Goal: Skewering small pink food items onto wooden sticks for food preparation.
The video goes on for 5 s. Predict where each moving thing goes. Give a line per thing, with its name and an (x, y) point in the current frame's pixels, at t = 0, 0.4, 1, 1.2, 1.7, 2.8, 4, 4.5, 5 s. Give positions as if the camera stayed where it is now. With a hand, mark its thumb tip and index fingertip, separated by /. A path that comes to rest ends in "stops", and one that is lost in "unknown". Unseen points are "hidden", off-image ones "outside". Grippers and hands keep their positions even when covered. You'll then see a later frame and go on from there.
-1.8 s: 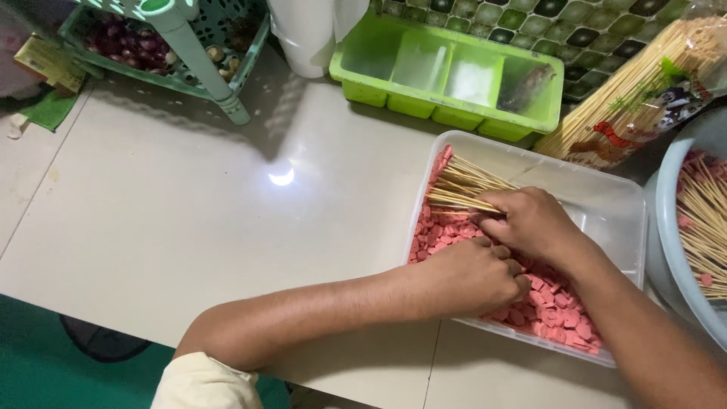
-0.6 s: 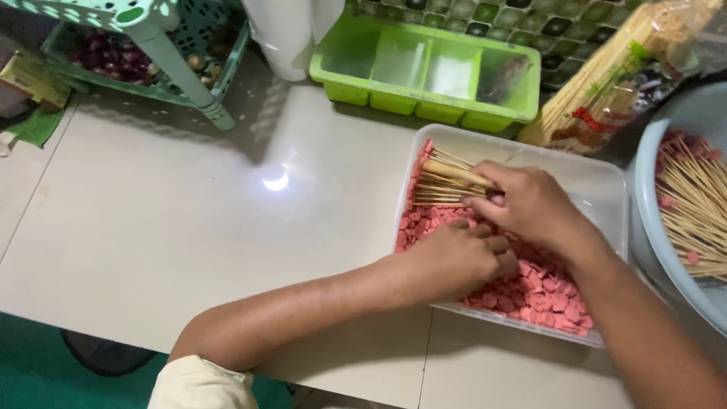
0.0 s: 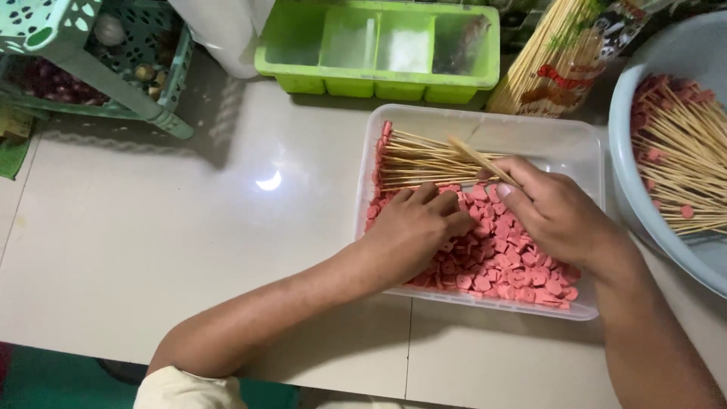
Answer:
bunch of wooden skewers: (498, 172) (500, 168) (500, 162) (496, 165) (502, 161) (520, 158) (513, 170) stops
left hand: (436, 230)/(468, 220) (417, 236)/(455, 238) (454, 245)/(469, 245) (454, 261)/(455, 263) (444, 276)/(449, 267) (446, 151)/(452, 133) (451, 167)/(449, 147) (449, 158)/(461, 136) (450, 161)/(460, 134)
right hand: (499, 192)/(481, 176) (498, 188)/(488, 168) (500, 180)/(491, 166) (496, 186)/(487, 172) (503, 179)/(490, 170) (510, 183)/(509, 170) (504, 190)/(497, 173) (508, 186)/(506, 166) (506, 186)/(503, 168)

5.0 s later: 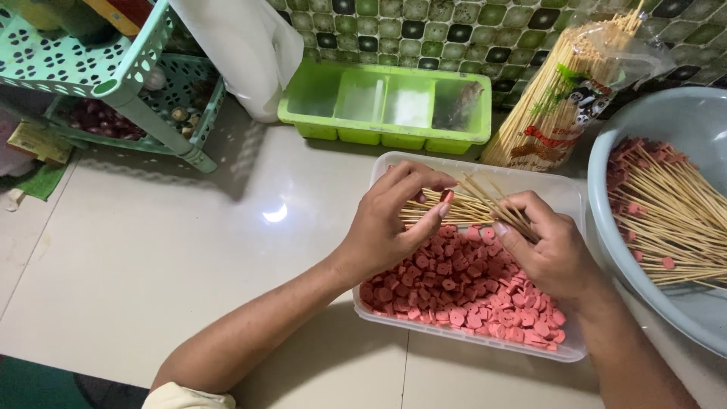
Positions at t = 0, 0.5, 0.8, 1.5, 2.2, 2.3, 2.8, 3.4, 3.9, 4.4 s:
bunch of wooden skewers: (504, 212) (501, 211) (495, 205) (436, 207) (430, 206) (431, 208) (431, 208) (429, 206) (430, 203) (425, 217)
left hand: (444, 207)/(453, 184) (489, 321)/(492, 311) (479, 324)/(467, 311) (475, 321)/(471, 306) (474, 319)/(466, 311) (473, 320)/(465, 310) (472, 318)/(464, 308) (467, 296)/(463, 278) (465, 295)/(466, 279) (474, 298)/(477, 292)
right hand: (496, 230)/(494, 214) (495, 227)/(493, 218) (492, 222)/(487, 220) (441, 218)/(429, 209) (432, 220)/(421, 218) (432, 220)/(420, 218) (437, 220)/(421, 215) (436, 220)/(423, 213) (439, 213)/(426, 206) (426, 233)/(430, 231)

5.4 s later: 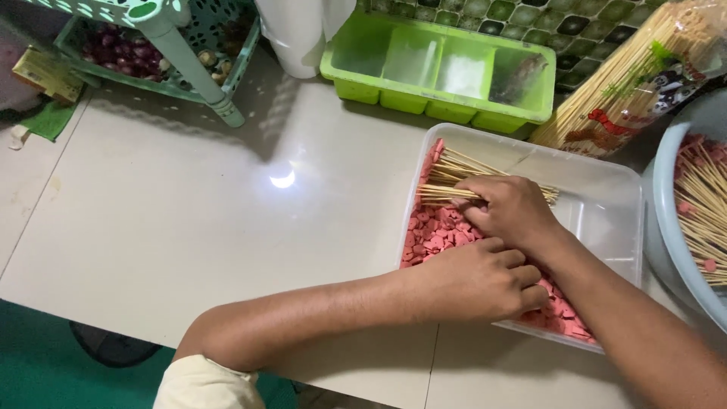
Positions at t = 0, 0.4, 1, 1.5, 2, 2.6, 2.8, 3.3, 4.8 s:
bunch of wooden skewers: (468, 194) (476, 184) (570, 183) (548, 192) (544, 193) (577, 181) (565, 189) (561, 196) (561, 197)
left hand: (535, 295)/(528, 290) (529, 294)/(527, 285) (510, 246)/(509, 237) (482, 258)/(514, 262) (492, 274)/(493, 273) (520, 161)/(525, 158) (514, 157)/(519, 149) (519, 163)/(520, 159) (516, 172)/(517, 167)
right hand: (465, 206)/(451, 190) (470, 210)/(464, 189) (569, 204)/(544, 184) (553, 208)/(525, 183) (548, 212)/(528, 182) (570, 197)/(543, 185) (558, 209)/(557, 192) (549, 212)/(551, 199) (549, 211)/(551, 200)

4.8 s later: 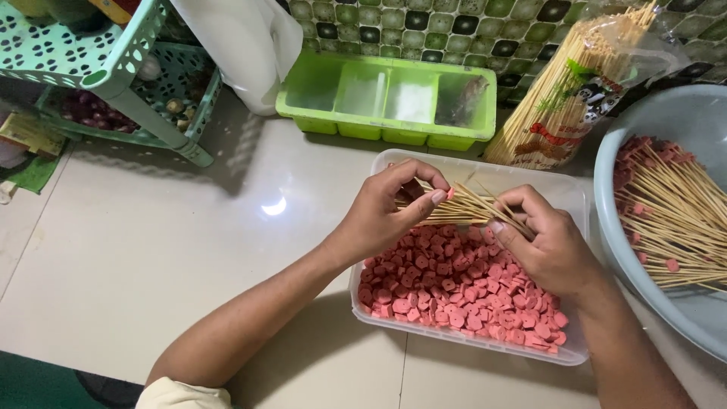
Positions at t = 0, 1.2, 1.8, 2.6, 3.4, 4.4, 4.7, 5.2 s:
bunch of wooden skewers: (502, 214) (490, 205) (432, 208) (429, 211) (431, 212) (478, 176) (491, 213) (508, 228)
pink sausage slice: (449, 193) (431, 199) hidden hidden hidden hidden hidden hidden
left hand: (443, 197)/(445, 191) (487, 349)/(483, 327) (473, 342)/(461, 328) (481, 340)/(462, 326) (479, 337)/(461, 327) (483, 313)/(467, 302) (454, 264)/(457, 252) (432, 276)/(460, 259)
right hand: (493, 228)/(493, 217) (487, 222)/(478, 220) (439, 222)/(437, 222) (430, 219)/(428, 217) (443, 229)/(430, 214) (486, 200)/(474, 183) (496, 233)/(500, 238) (507, 246)/(503, 243)

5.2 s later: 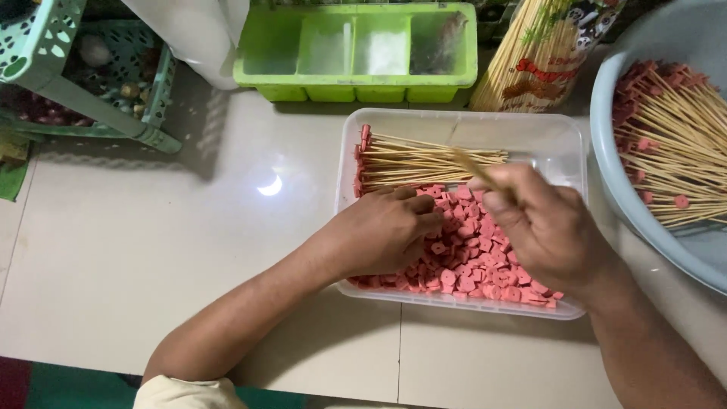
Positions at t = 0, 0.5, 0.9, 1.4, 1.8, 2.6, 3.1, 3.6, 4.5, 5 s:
bunch of wooden skewers: (491, 181) (465, 187) (473, 166) (488, 164) (490, 175) (485, 169) stops
pink sausage slice: hidden hidden hidden (431, 185) (406, 135) (401, 130) (405, 131) (408, 136) (416, 149) (416, 148)
left hand: (418, 241)/(448, 220) (418, 247)/(427, 227) (423, 244)/(425, 241) (423, 173)/(434, 172) (397, 139)/(402, 133) (390, 132)/(401, 126) (393, 134)/(402, 126) (397, 141)/(404, 132) (411, 161)/(420, 137) (414, 163)/(420, 136)
right hand: (490, 200)/(486, 198) (483, 212)/(476, 202) (478, 186)/(479, 194) (488, 176)/(466, 165) (487, 191)/(489, 180) (486, 185)/(487, 184) (485, 188)/(485, 170) (484, 186)/(487, 180) stops

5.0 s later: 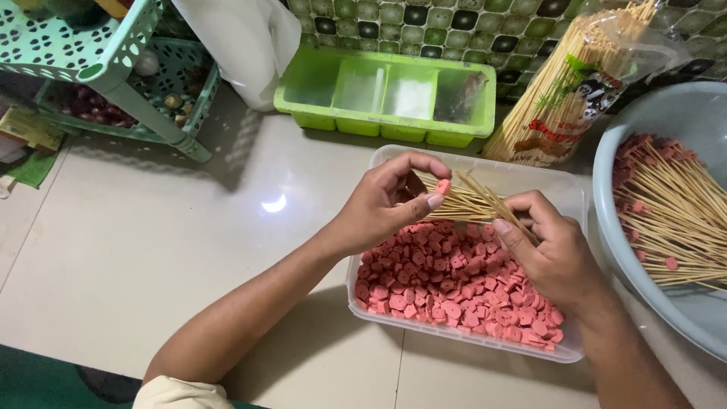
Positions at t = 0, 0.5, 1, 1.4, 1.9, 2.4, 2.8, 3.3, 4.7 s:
bunch of wooden skewers: (501, 209) (499, 199) (476, 212) (446, 182) (444, 196) (443, 195) (441, 196) (439, 197) (476, 175)
pink sausage slice: (443, 186) (426, 201) (414, 211) hidden hidden hidden hidden hidden hidden
left hand: (440, 199)/(447, 176) (462, 244)/(476, 224) (475, 325)/(470, 318) (470, 324)/(467, 313) (469, 324)/(466, 314) (468, 324)/(462, 313) (467, 323)/(452, 317) (466, 322)/(457, 315) (474, 324)/(469, 311)
right hand: (496, 227)/(497, 222) (503, 215)/(487, 214) (484, 229)/(487, 237) (456, 198)/(441, 197) (452, 210)/(436, 205) (452, 211)/(435, 207) (449, 212)/(434, 208) (445, 209)/(431, 205) (501, 196)/(466, 177)

